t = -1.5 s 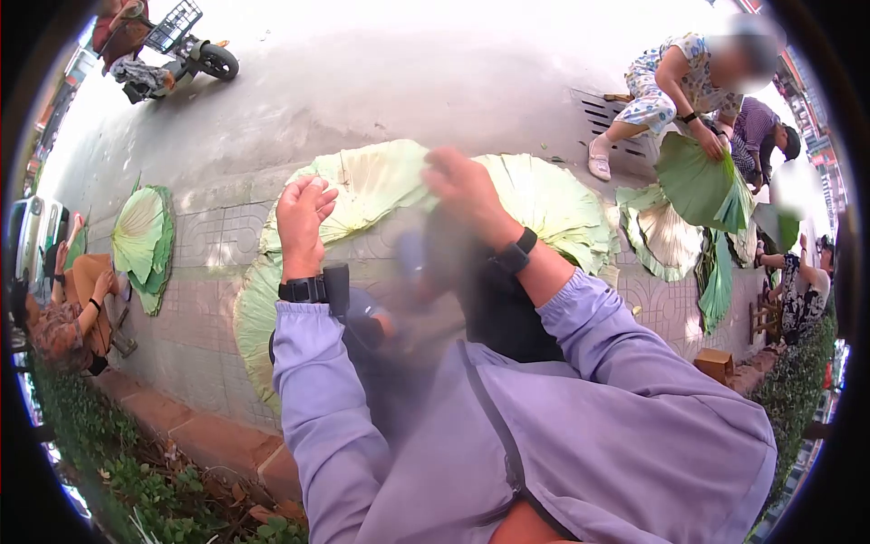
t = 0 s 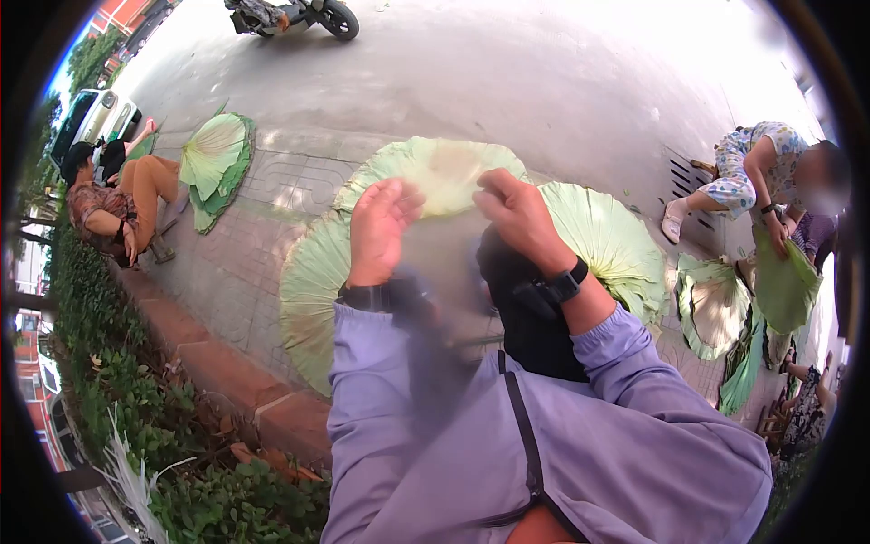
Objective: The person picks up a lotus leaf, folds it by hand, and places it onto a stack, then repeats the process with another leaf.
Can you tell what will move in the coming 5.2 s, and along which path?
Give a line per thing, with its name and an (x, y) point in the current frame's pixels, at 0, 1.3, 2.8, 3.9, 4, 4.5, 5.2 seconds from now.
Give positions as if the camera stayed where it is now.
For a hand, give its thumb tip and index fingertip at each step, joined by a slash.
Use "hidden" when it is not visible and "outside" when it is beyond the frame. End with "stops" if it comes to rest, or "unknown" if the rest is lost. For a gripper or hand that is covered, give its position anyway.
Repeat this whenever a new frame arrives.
left hand: (395, 185)/(402, 182) (390, 187)/(398, 185) (393, 187)/(398, 185) (371, 192)/(376, 182) (351, 196)/(353, 185) (301, 276)/(302, 277) (369, 306)/(363, 310)
right hand: (482, 198)/(484, 186) (488, 193)/(491, 187) (498, 189)/(499, 184) (508, 188)/(509, 179) (511, 188)/(512, 180) (514, 181)/(515, 175) (518, 172)/(518, 165)

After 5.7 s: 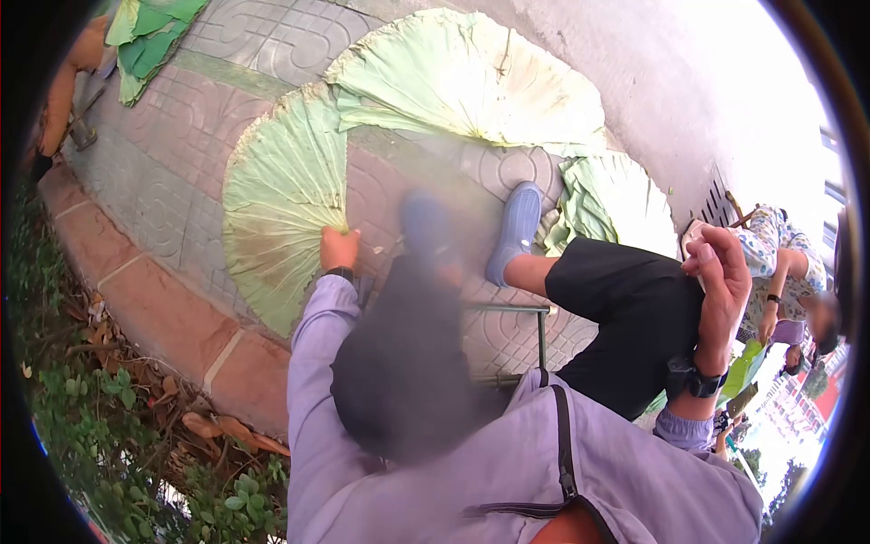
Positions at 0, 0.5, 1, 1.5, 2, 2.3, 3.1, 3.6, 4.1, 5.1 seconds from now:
large green lotus leaf: (285, 194) (286, 194) (281, 215) (320, 263) (590, 485) (764, 445) (780, 418) (783, 448) stops
left hand: (357, 233)/(336, 234) (345, 240)/(329, 238) (292, 269)/(288, 269) (224, 268)/(227, 266) (188, 233)/(191, 234) (515, 105)/(501, 104) (675, 186)/(667, 177) (679, 193)/(671, 183) (686, 200)/(677, 189) (706, 217)/(698, 204)
right hand: (707, 246)/(704, 231) (707, 252)/(704, 234) (716, 269)/(712, 251) (723, 286)/(720, 265) (728, 300)/(726, 282) (724, 295)/(721, 283) unknown

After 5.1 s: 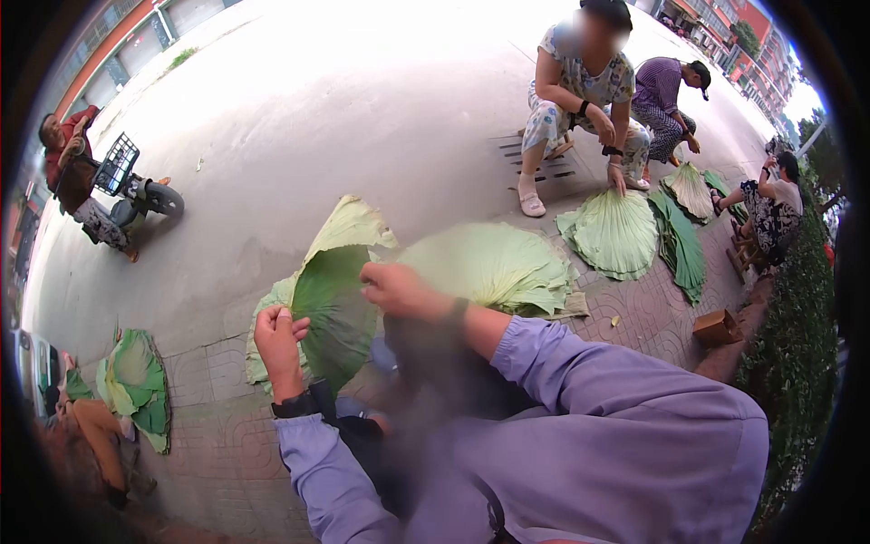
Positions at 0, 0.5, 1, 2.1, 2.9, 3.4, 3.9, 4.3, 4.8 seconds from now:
large green lotus leaf: (334, 292) (326, 295) (323, 294) (336, 318) (285, 343) (276, 355) (274, 357) (276, 362) (294, 360)
left hand: (281, 310)/(284, 307) (278, 310)/(281, 307) (276, 318)/(276, 313) (301, 315)/(298, 310) (315, 302)/(299, 295) (303, 301)/(283, 293) (330, 299)/(302, 281) (341, 306)/(312, 281) (353, 310)/(330, 285)
right hand: (364, 291)/(369, 282) (362, 301)/(360, 287) (343, 258)/(348, 240) (326, 273)/(338, 281) (324, 265)/(336, 249) (313, 271)/(322, 283) (309, 275)/(316, 297) (313, 271)/(319, 293) (327, 275)/(327, 291)

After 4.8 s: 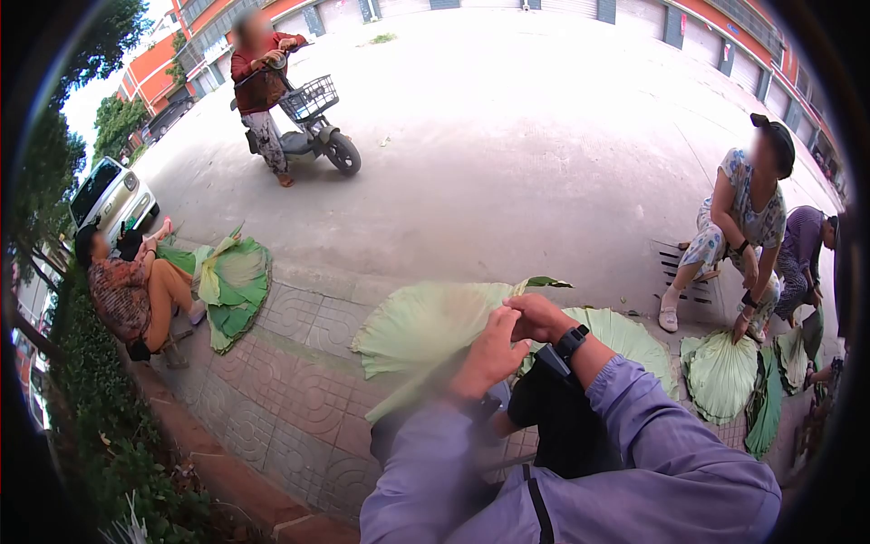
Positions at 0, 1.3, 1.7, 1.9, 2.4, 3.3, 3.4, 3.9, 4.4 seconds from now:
large green lotus leaf: (442, 356) (474, 335) (450, 337) (430, 317) (404, 270) (438, 313) stops
left hand: (527, 342)/(517, 312) (511, 338)/(507, 318) (486, 339)/(481, 321) (466, 342)/(460, 323) (449, 352)/(440, 330) (450, 365)/(441, 342) stops
right hand: (506, 301)/(498, 314) (506, 290)/(498, 296) (472, 276)/(467, 281) (457, 268)/(452, 273) (427, 252)/(422, 251) (445, 342)/(456, 338) (450, 354)/(459, 348) (458, 356)/(462, 350) (460, 340)/(464, 341)

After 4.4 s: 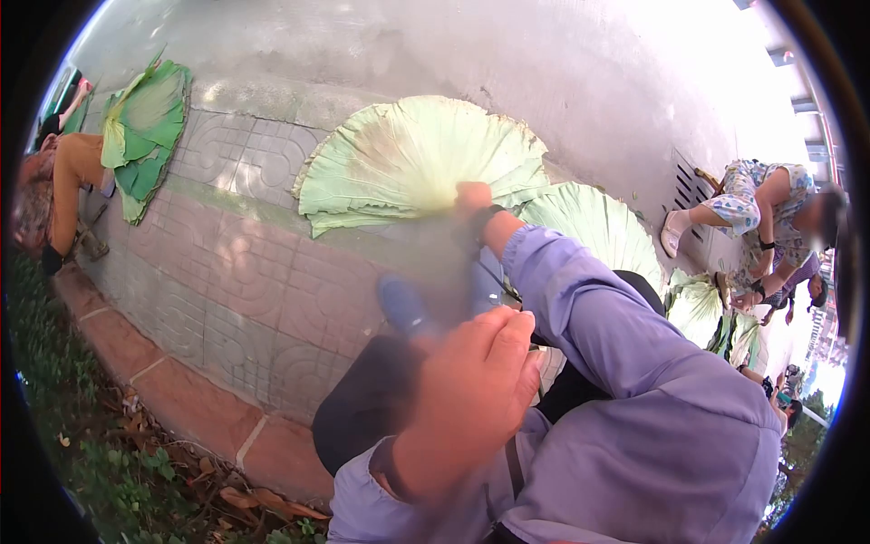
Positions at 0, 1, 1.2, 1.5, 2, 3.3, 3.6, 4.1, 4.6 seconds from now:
left hand: (531, 360)/(529, 318) (535, 309)/(523, 280) (530, 321)/(516, 293) (535, 331)/(522, 307) (549, 335)/(536, 310) (558, 347)/(553, 328) (557, 346)/(549, 329) (556, 343)/(550, 325) (549, 347)/(545, 321)
right hand: (453, 196)/(457, 198) (752, 304)/(731, 291) (699, 291)/(681, 291) (685, 276)/(668, 276) (635, 243)/(616, 246) (609, 261)/(593, 258) (608, 262)/(594, 262) (605, 277)/(591, 274) (580, 314)/(571, 307)

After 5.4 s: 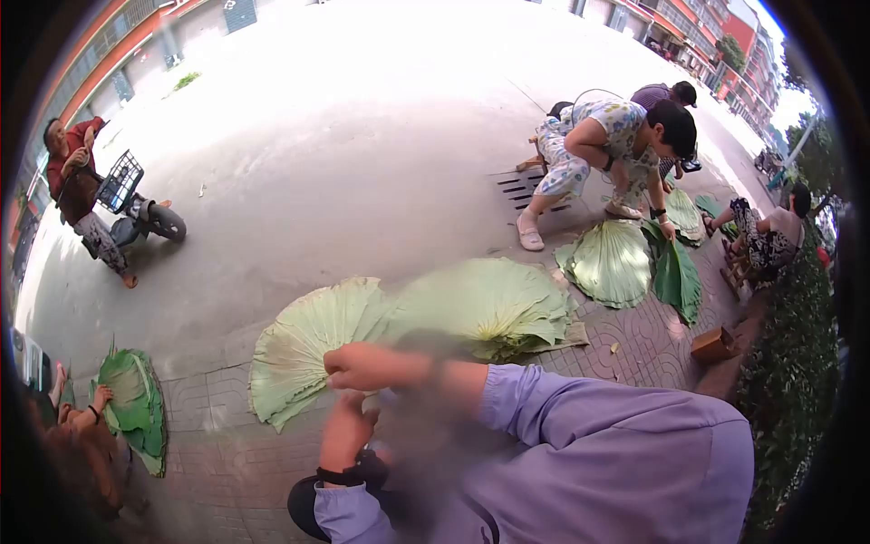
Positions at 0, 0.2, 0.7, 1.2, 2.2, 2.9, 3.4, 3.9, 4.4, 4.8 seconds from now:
left hand: (378, 412)/(365, 399) (386, 412)/(372, 400) (393, 403)/(379, 391) (394, 407)/(380, 394) (373, 413)/(358, 397) (374, 427)/(357, 407) (378, 426)/(362, 410) (380, 417)/(362, 397) stops
right hand: (334, 384)/(339, 377) (353, 367)/(357, 361) (376, 340)/(380, 343) (371, 344)/(376, 346) (324, 407)/(329, 409) (319, 409)/(321, 403) (319, 402)/(322, 396) (324, 401)/(326, 395) (322, 396)/(327, 391) (320, 403)/(323, 399)

